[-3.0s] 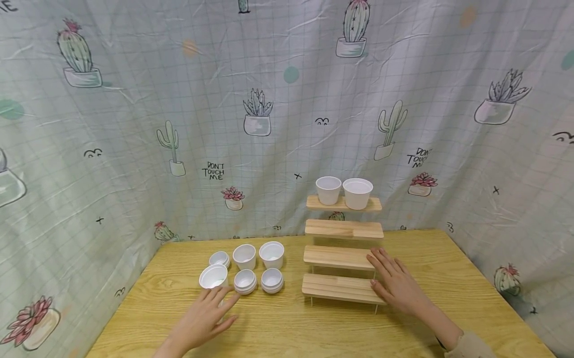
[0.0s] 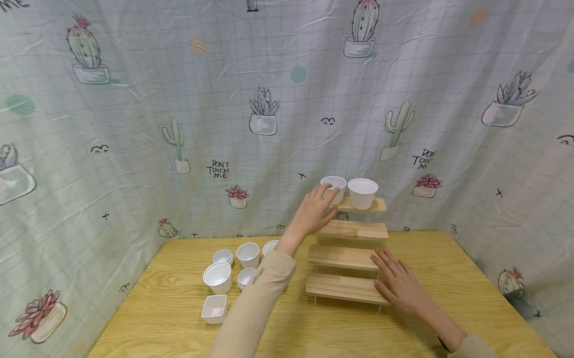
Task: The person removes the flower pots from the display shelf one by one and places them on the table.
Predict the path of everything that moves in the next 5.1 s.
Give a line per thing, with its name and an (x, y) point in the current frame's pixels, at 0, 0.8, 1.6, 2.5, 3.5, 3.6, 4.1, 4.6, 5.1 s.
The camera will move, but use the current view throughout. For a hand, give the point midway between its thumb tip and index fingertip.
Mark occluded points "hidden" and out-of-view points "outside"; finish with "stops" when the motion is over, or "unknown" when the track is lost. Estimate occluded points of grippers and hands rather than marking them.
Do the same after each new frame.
white round flower pot: (334, 188) (334, 188) hidden (334, 190) (336, 202) (336, 204) (331, 215) (327, 228) (311, 247)
left hand: (336, 199) (344, 188) (344, 186) (342, 189) (345, 203) (345, 205) (340, 217) (338, 231) (323, 252)

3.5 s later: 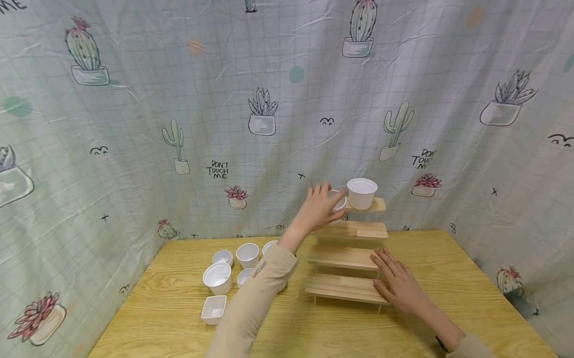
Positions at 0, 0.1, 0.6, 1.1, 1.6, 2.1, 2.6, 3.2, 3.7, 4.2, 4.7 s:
white round flower pot: (335, 202) (335, 204) (330, 215) (327, 228) (311, 247) (293, 264) (270, 284) (249, 298) (245, 303) stops
left hand: (344, 202) (344, 205) (340, 217) (337, 231) (322, 252) (304, 267) (280, 288) (259, 301) (255, 303) stops

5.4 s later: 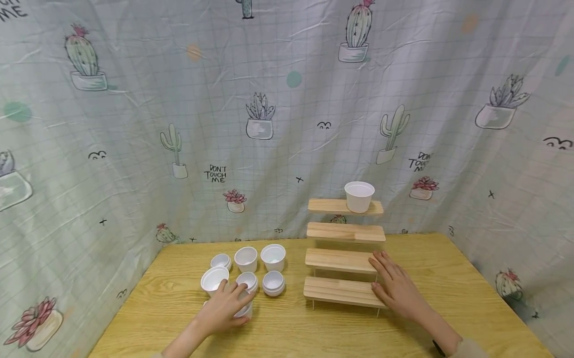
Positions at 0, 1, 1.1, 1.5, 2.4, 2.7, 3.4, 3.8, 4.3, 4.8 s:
left hand: (251, 308) (271, 309) (278, 310) (299, 304) (331, 254) (342, 236) (365, 203) (369, 196) stops

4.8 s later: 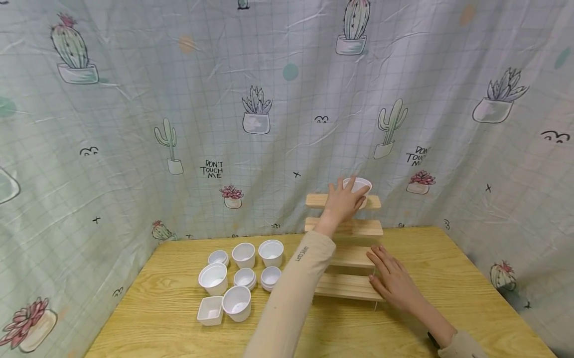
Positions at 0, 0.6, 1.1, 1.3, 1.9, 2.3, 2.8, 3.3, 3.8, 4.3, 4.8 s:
wide white round flower pot: (357, 191) (355, 190) (354, 192) (354, 193) (357, 194) (357, 199) (348, 213) (337, 228) (323, 241) (305, 255) (286, 268)
left hand: (367, 192) (368, 191) (367, 193) (366, 194) (370, 198) (370, 204) (360, 219) (349, 238) (336, 254) (318, 267) (301, 277)

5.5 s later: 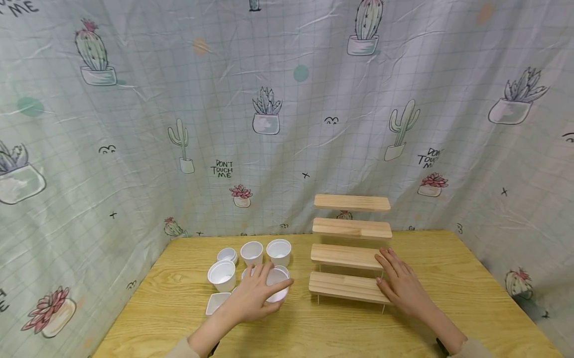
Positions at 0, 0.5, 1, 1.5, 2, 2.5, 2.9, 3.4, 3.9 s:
wide white round flower pot: (275, 286) (275, 292) (276, 294) (277, 294) (277, 296) stops

